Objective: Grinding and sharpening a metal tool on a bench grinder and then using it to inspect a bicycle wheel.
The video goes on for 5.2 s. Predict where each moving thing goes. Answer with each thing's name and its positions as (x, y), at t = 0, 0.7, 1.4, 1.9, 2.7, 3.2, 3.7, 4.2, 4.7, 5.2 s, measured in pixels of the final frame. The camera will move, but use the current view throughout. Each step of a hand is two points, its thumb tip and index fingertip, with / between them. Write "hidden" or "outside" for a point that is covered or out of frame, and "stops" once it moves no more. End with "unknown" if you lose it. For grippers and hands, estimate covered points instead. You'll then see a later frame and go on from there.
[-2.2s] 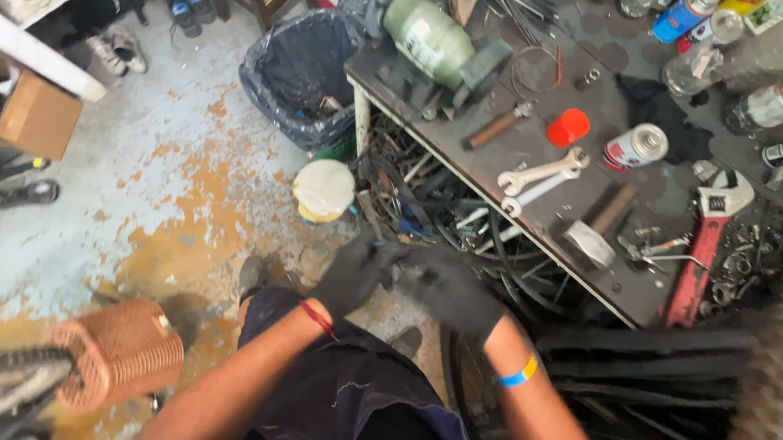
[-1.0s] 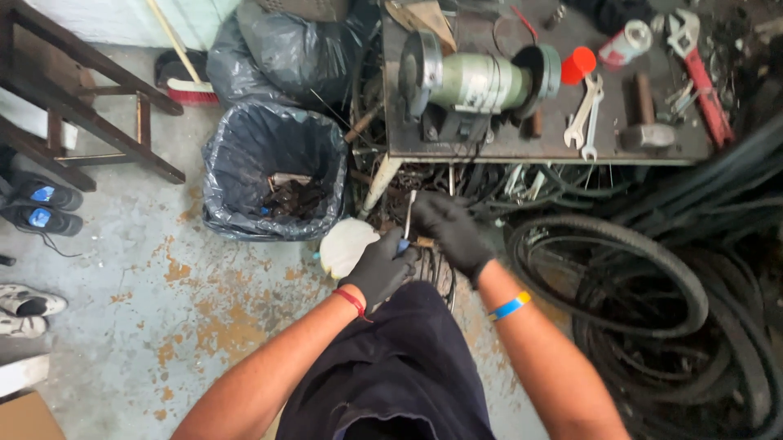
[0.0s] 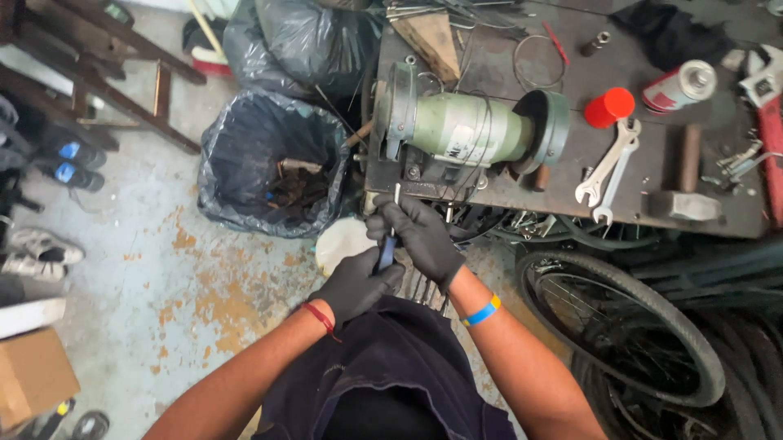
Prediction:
blue-handled screwdriver: (391, 230) (381, 204) stops
left hand: (403, 268)/(392, 271) (392, 241)/(378, 249) (385, 243)/(371, 247) (387, 242)/(372, 246) (388, 243)/(375, 242) stops
right hand: (382, 203)/(371, 202) (374, 175)/(365, 176) stops

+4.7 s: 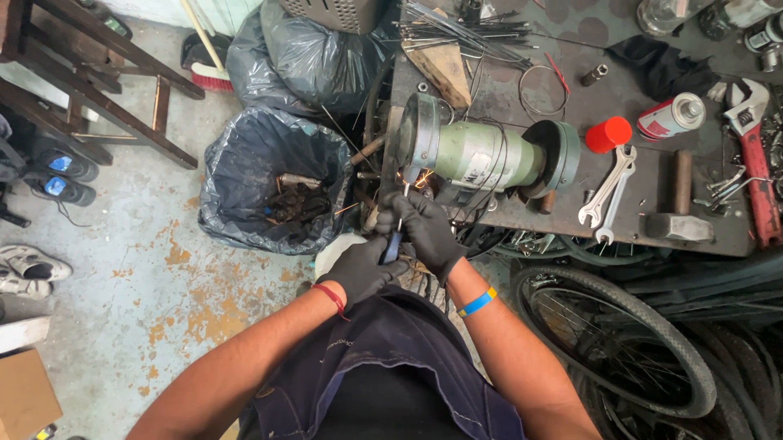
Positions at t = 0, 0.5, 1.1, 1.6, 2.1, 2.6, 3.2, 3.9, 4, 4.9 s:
right hand: (390, 194)/(382, 202) (393, 197)/(382, 204) (399, 216)/(396, 211) (399, 205)/(390, 207) (393, 198)/(384, 206) (392, 197)/(386, 203) (393, 196)/(384, 204) (393, 196)/(384, 203) (392, 197)/(385, 204) (400, 192)/(393, 197)

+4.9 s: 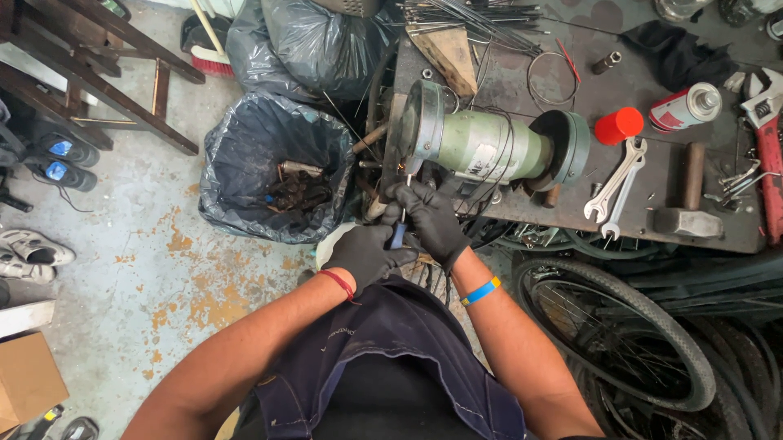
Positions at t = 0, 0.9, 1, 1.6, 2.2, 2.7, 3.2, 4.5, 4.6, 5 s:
right hand: (402, 182)/(395, 187) (399, 187)/(390, 193) (400, 186)/(391, 194) (400, 185)/(393, 190) (399, 189)/(392, 195) (400, 184)/(394, 199) (397, 197)/(389, 202) (404, 197)/(402, 193) (395, 202)/(392, 192) (401, 195)/(396, 191)

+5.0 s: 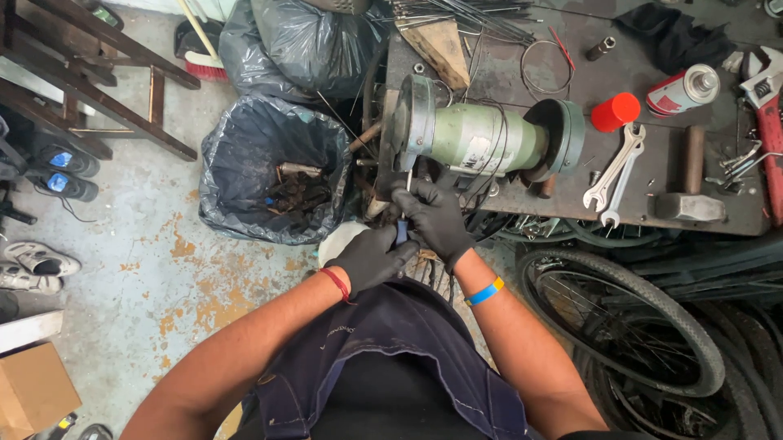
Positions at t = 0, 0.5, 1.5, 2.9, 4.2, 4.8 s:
left hand: (419, 246)/(397, 253) (421, 244)/(398, 252) (416, 257)/(407, 250) (429, 267)/(409, 258) (402, 246)/(386, 245) (403, 247)/(388, 243)

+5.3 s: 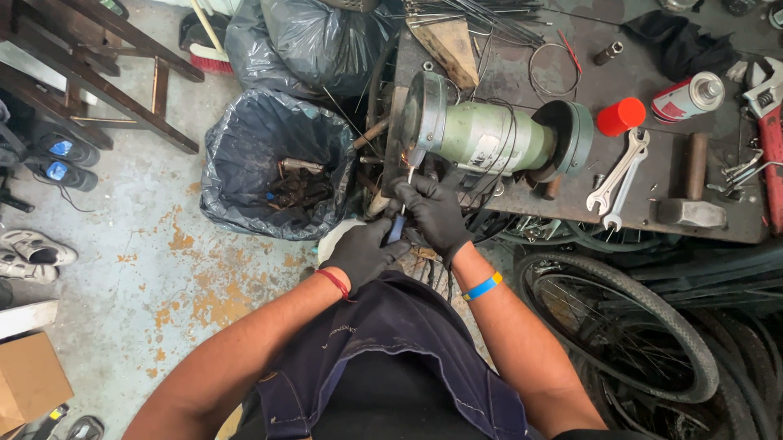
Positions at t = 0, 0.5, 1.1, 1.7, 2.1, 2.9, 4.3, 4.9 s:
blue-handled screwdriver: (401, 210) (402, 210) (402, 209) (402, 225) (402, 233) (404, 224) (410, 211) (411, 210)
right hand: (398, 183)/(393, 184) (399, 181)/(394, 182) (399, 182)/(393, 182) (403, 206)/(396, 202) (404, 225)/(396, 212) (402, 213)/(399, 207) (407, 180)/(402, 182) (408, 177)/(404, 187)

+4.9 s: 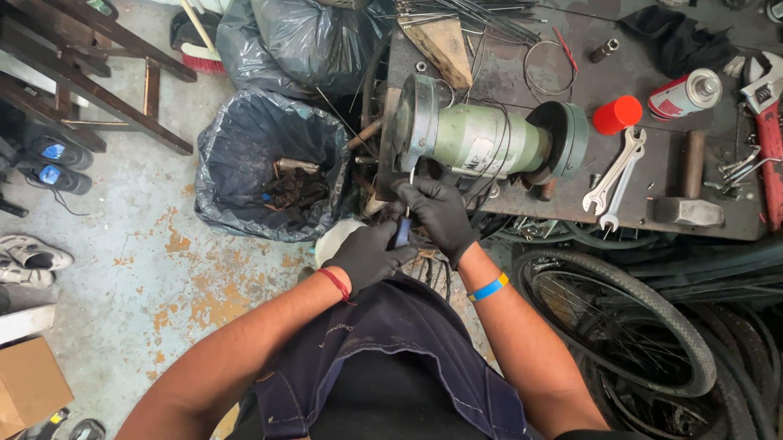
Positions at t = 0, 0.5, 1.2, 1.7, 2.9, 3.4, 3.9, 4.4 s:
blue-handled screwdriver: (406, 213) (403, 216) (398, 214) (398, 214) (398, 214) (377, 246) (387, 290) (402, 410)
left hand: (417, 250)/(396, 245) (414, 258)/(394, 245) (415, 261)/(393, 247) (415, 263)/(392, 249) (416, 262)/(392, 247) (402, 270)/(384, 260) (402, 313)/(387, 308) (387, 435)/(380, 413)
right hand: (403, 180)/(398, 189) (398, 193)/(392, 197) (401, 189)/(390, 188) (396, 187)/(383, 189) (397, 186)/(385, 190) (454, 218)/(470, 184) (445, 272)/(441, 254) (405, 405)/(405, 391)

